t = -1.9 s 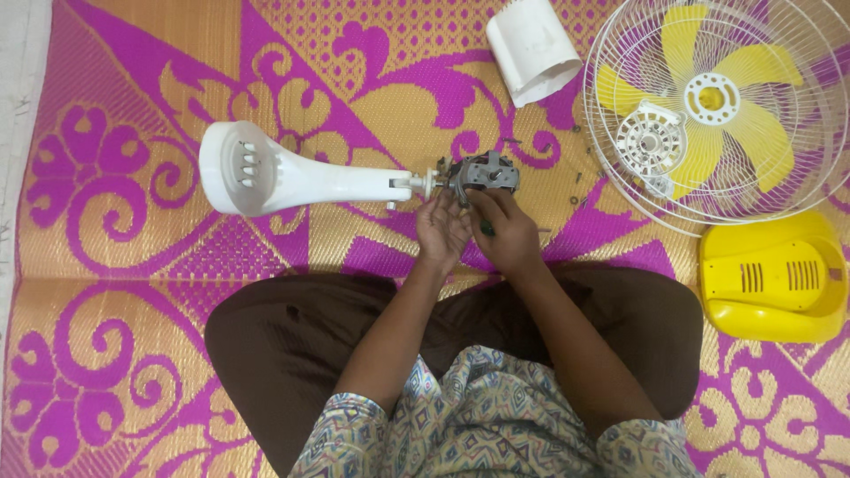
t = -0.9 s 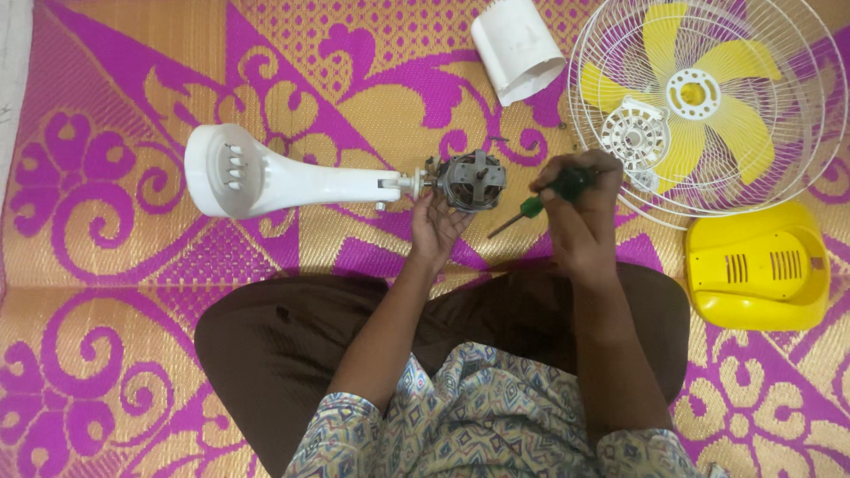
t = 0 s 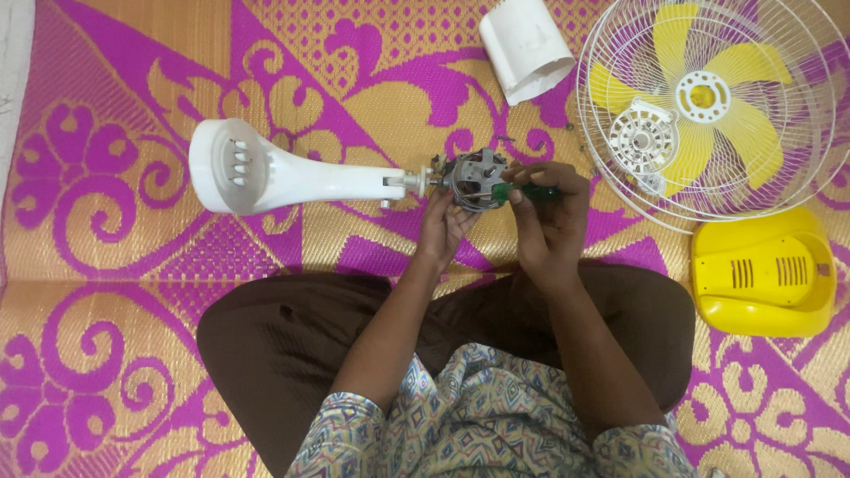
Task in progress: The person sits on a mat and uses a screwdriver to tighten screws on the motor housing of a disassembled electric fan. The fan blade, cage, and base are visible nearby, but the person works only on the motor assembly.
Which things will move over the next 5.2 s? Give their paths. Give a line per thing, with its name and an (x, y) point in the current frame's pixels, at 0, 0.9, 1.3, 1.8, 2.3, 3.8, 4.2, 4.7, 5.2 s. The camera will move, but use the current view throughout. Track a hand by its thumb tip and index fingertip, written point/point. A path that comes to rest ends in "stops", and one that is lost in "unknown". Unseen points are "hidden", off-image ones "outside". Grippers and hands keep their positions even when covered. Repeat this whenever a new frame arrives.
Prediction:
green-handled screwdriver: (515, 193) (490, 173) (488, 171) (480, 176) (493, 179) (485, 193) (500, 186) (486, 198) (472, 198)
right hand: (513, 195)/(537, 177) (508, 172)/(499, 117) (477, 152)/(502, 141) (485, 171)/(480, 141) (494, 179)/(507, 137) (495, 206)/(487, 169) (484, 183)/(510, 164) (483, 196)/(480, 177) (475, 214)/(468, 177)

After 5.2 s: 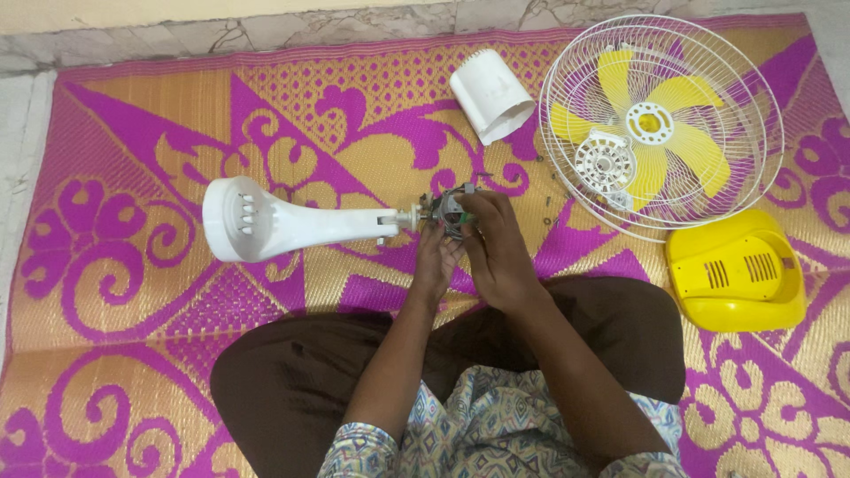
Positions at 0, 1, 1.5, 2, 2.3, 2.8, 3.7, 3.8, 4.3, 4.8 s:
green-handled screwdriver: (466, 218) (480, 216) (489, 209) (493, 221) (486, 211) (508, 221) (508, 212) (514, 206) (512, 214) (499, 202)
right hand: (470, 232)/(460, 199) (486, 208)/(485, 174) (477, 190)/(504, 202) (471, 232)/(479, 216) (488, 227)/(484, 194) (484, 226)/(520, 215) (492, 222)/(495, 202) (497, 219)/(498, 198) (498, 228)/(511, 181) (504, 206)/(502, 168)

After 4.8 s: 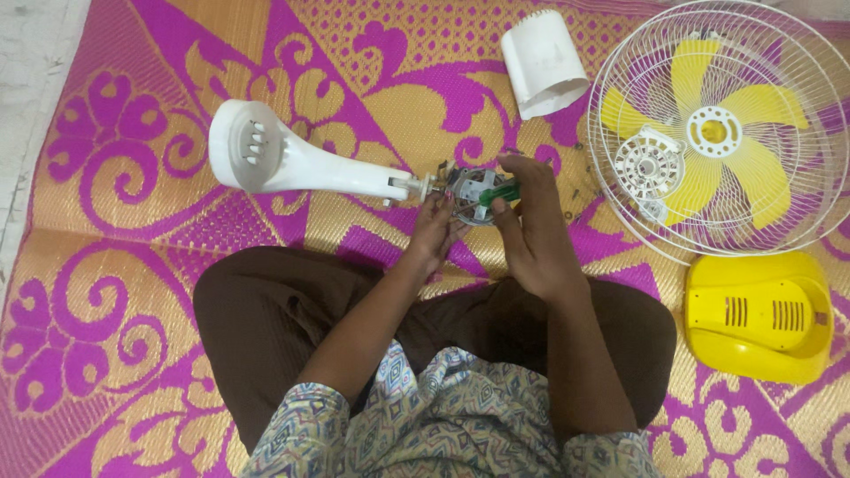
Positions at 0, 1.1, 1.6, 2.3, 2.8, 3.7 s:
green-handled screwdriver: (494, 195) (489, 218) (482, 208) (523, 218) (479, 205) (479, 211)
right hand: (499, 201)/(507, 158) (466, 227)/(500, 208) (503, 209)/(491, 184) (488, 203)/(516, 201) (499, 206)/(482, 184) (459, 221)/(487, 196)

